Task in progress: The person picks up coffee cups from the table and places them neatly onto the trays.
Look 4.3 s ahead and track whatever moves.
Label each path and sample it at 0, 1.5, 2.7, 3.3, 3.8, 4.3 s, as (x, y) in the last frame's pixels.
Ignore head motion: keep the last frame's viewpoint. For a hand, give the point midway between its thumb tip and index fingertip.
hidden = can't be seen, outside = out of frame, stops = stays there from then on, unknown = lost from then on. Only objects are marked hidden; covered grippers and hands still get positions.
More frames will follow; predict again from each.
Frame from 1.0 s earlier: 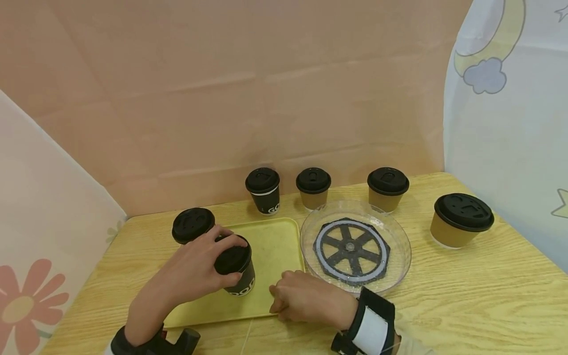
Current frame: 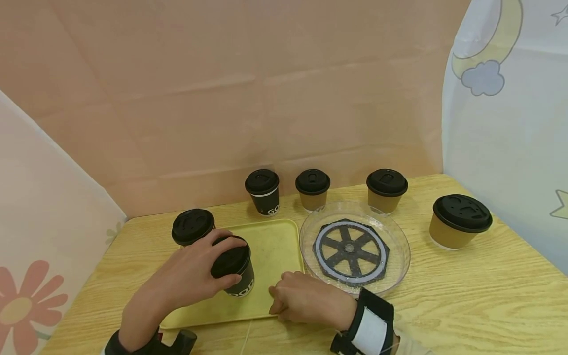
left hand: (246, 264) (227, 246) (198, 278) (199, 294) (201, 303) (207, 310)

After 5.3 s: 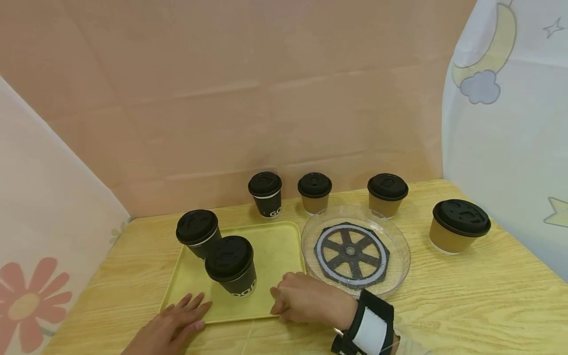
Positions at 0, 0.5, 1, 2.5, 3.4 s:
right hand: (280, 323) (280, 324) (279, 325) (277, 299) (261, 194)

